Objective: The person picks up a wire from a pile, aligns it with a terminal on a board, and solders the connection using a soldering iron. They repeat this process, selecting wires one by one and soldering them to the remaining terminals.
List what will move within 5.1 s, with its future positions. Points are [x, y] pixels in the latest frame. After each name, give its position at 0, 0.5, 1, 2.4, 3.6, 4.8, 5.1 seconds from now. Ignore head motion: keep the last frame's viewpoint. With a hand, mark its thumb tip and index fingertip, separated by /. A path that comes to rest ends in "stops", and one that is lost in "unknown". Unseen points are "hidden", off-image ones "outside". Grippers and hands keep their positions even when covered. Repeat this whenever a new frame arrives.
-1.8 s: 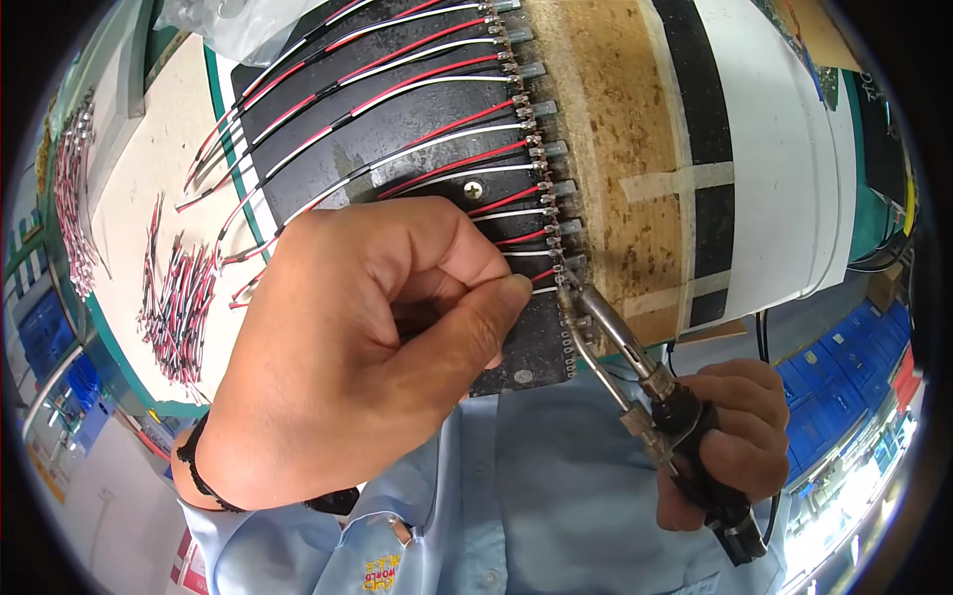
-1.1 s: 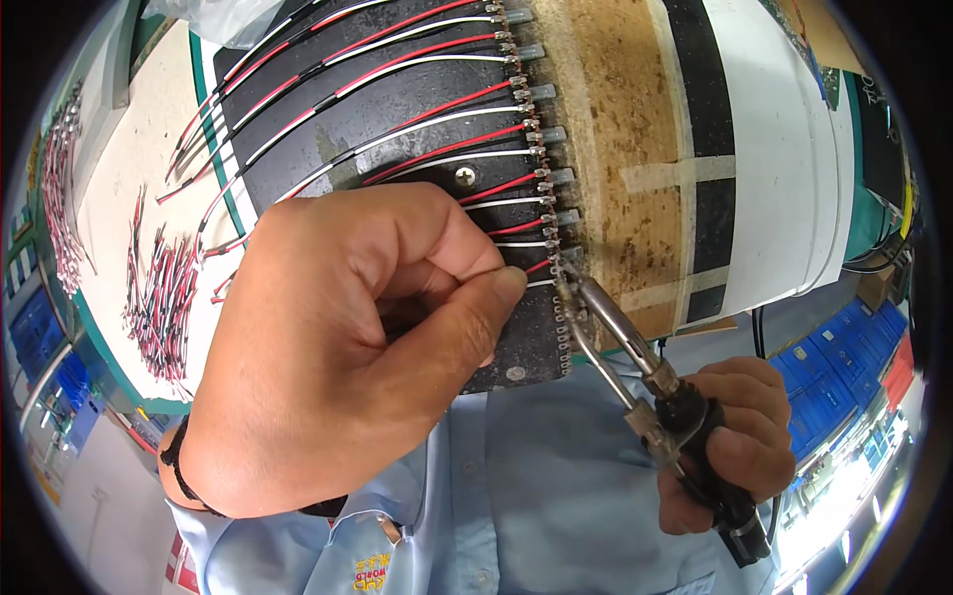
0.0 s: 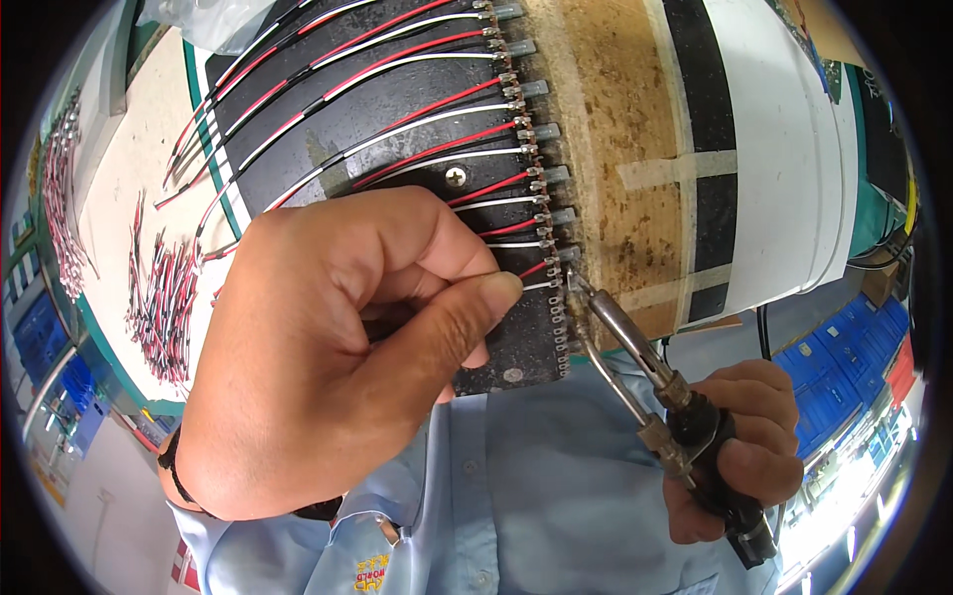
black-handled soldering iron: [689, 419] [672, 417] [674, 416] [667, 424] [671, 424] [743, 348] [782, 293]
red and white wire pair: [530, 277] [529, 278] [532, 277] [527, 267] [533, 266] [525, 259] [508, 238]
left hand: [494, 294]/[479, 306] [503, 297]/[481, 305] [494, 298]/[474, 305] [497, 293]/[476, 293] [497, 291]/[476, 295] [499, 291]/[474, 296] [488, 286]/[460, 293]
right hand: [659, 538]/[728, 452] [652, 542]/[707, 451] [653, 535]/[720, 444] [651, 547]/[706, 464] [644, 550]/[712, 458] [744, 512]/[792, 379] [797, 414]/[808, 249]

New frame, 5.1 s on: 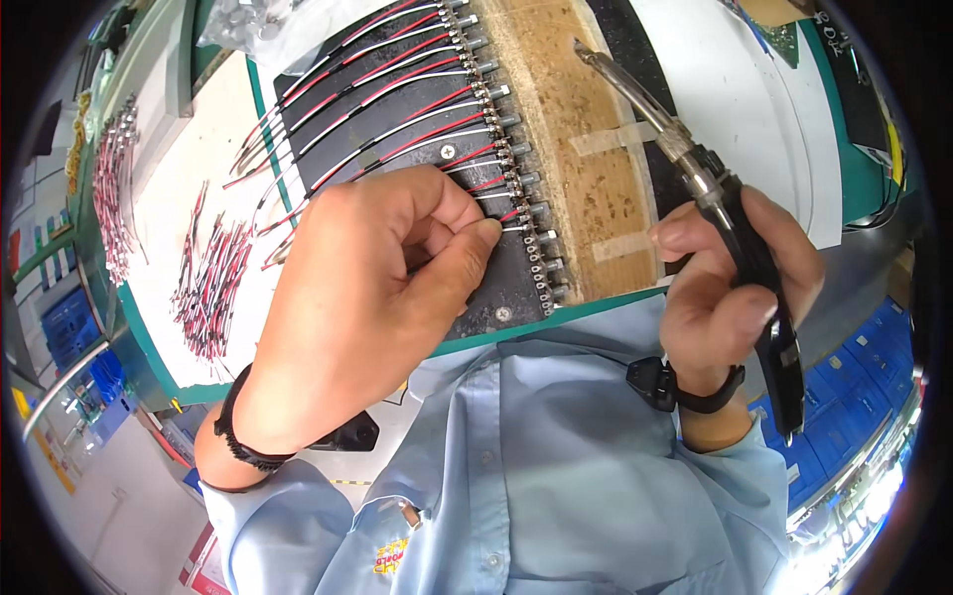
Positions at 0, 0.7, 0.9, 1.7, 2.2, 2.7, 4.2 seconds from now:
black-handled soldering iron: [722, 208] [739, 184] [741, 174] [593, 426] [598, 363] [671, 311] [644, 364]
red and white wire pair: [508, 222] [400, 230] stops
red and white wire pair: hidden hidden [195, 232] [358, 393] [512, 408] [505, 288] [522, 254]
left hand: [480, 239]/[461, 250] [139, 265]/[133, 251] [191, 248]/[186, 249] [340, 413]/[343, 404] [495, 422]/[493, 408] [489, 302]/[475, 313] [500, 270]/[489, 279]
right hand: [766, 312]/[749, 175] [781, 258]/[759, 166] [791, 252]/[766, 169] [521, 475]/[539, 367] [531, 427]/[581, 381] [574, 387]/[636, 335] [637, 488]/[682, 384]

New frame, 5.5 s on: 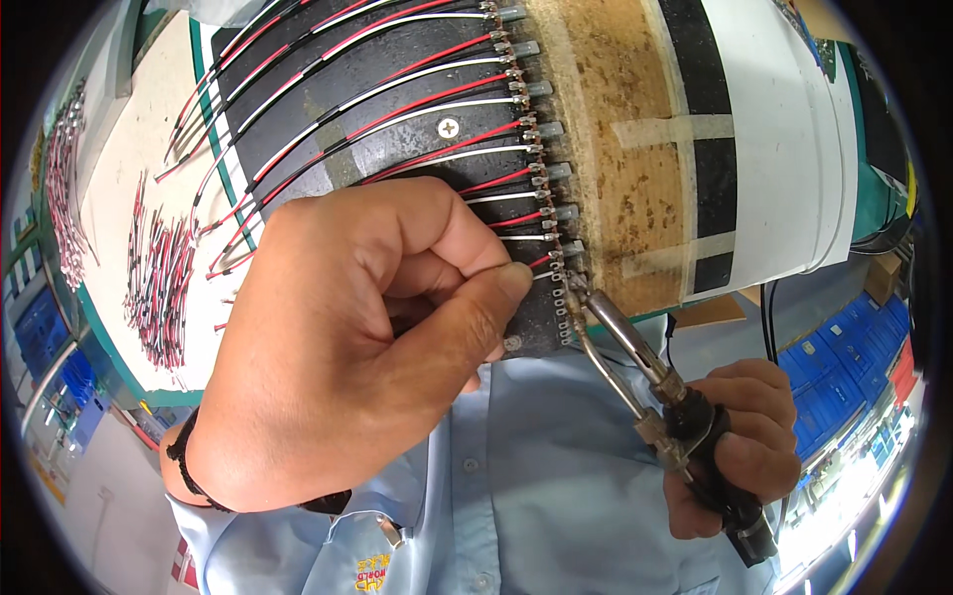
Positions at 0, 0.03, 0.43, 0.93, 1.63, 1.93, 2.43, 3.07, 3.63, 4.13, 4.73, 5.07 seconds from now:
black-handled soldering iron: [685, 414] [684, 413] [673, 407] [673, 408] [671, 409] [676, 410] [681, 410] [693, 417] [668, 415] [665, 415] [675, 419] [674, 410]
left hand: [512, 283]/[497, 298] [512, 283]/[497, 296] [506, 285]/[486, 300] [500, 288]/[480, 302] [507, 284]/[482, 298] [507, 285]/[486, 299] [509, 286]/[483, 298] [521, 297]/[499, 297] [508, 300]/[489, 301] [506, 303]/[490, 302] [510, 304]/[495, 304] [515, 303]/[500, 303]
right hand: [670, 538]/[731, 445] [667, 542]/[729, 443] [654, 539]/[716, 434] [657, 541]/[715, 440] [650, 541]/[718, 443] [653, 538]/[723, 443] [677, 536]/[729, 441] [684, 541]/[734, 450] [652, 535]/[705, 450] [650, 538]/[705, 452] [666, 546]/[721, 452] [663, 539]/[720, 444]

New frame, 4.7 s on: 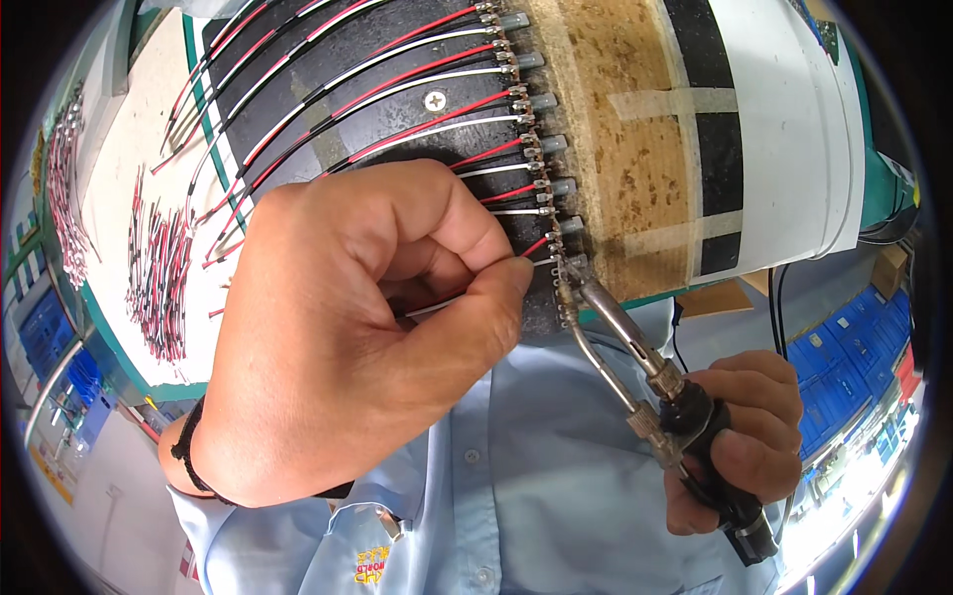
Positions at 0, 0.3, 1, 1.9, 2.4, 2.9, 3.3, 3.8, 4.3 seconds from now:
black-handled soldering iron: [682, 408] [680, 397] [680, 401] [676, 397] [835, 283] hidden [848, 131] [842, 138] [850, 138]
red and white wire pair: [536, 253] [538, 254] hidden [535, 250] [510, 241] [504, 220] [374, 257] stops
red and white wire pair: hidden hidden hidden hidden hidden hidden hidden [137, 233] [110, 237]
right hand: [670, 543]/[730, 443] [667, 535]/[728, 435] [659, 538]/[726, 442] [665, 533]/[726, 437] [846, 432]/[876, 301] unknown

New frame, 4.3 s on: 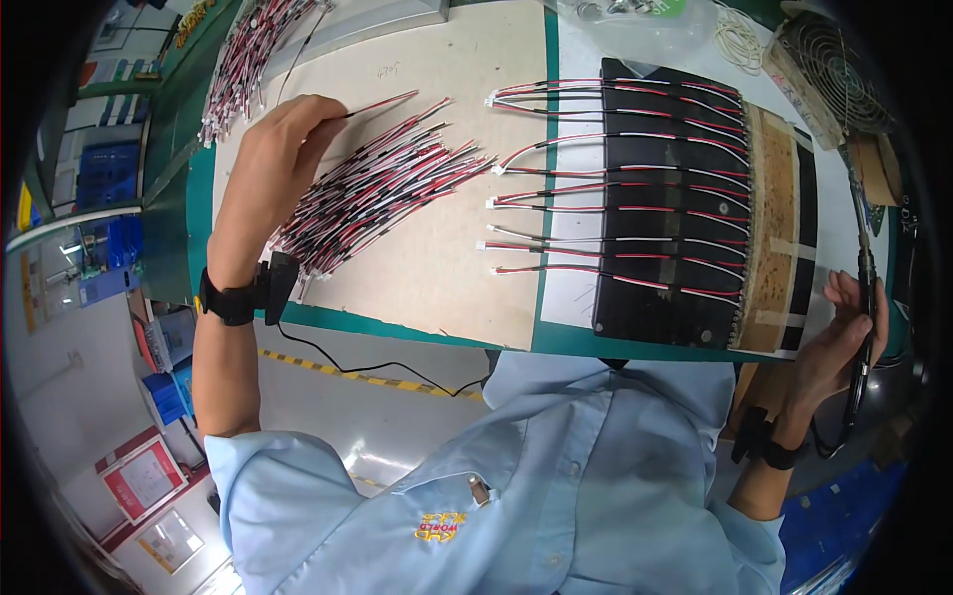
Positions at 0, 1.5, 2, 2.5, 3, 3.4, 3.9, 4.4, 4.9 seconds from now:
black-handled soldering iron: [867, 280] [775, 355] [813, 387] [764, 424] stops
red and white wire pair: [350, 115] [718, 392] [717, 318] stops
left hand: [333, 123]/[335, 111] [705, 400]/[699, 386] [707, 320]/[696, 324] [700, 323]/[692, 327] stops
right hand: [870, 322]/[875, 277] [718, 407]/[778, 378] [766, 461]/[809, 410] [747, 502]/[789, 440] [734, 516]/[784, 438] [755, 498]/[789, 436] stops

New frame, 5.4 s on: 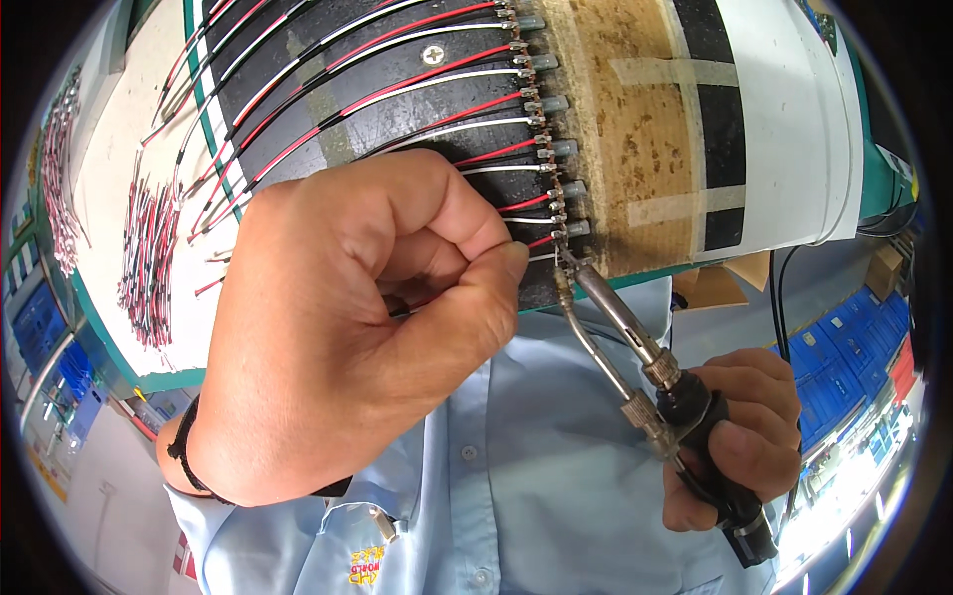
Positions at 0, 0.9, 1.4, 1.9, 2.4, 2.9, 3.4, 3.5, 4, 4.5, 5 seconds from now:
black-handled soldering iron: [679, 399] [692, 412] [675, 409] [677, 408] [685, 410] [679, 406] [682, 405] [683, 404] [734, 377] [690, 248] [658, 244]
red and white wire pair: [536, 250] [536, 250] [538, 253] [539, 254] [539, 254] [538, 255] [537, 255] [537, 255] [534, 255] [529, 238] [375, 317]
right hand: [662, 547]/[726, 434] [669, 541]/[728, 448] [664, 539]/[718, 444] [665, 538]/[717, 445] [669, 540]/[725, 444] [663, 543]/[718, 443] [668, 541]/[723, 439] [666, 540]/[720, 439] [694, 534]/[764, 424] [588, 330]/[640, 319] [588, 268]/[596, 250]

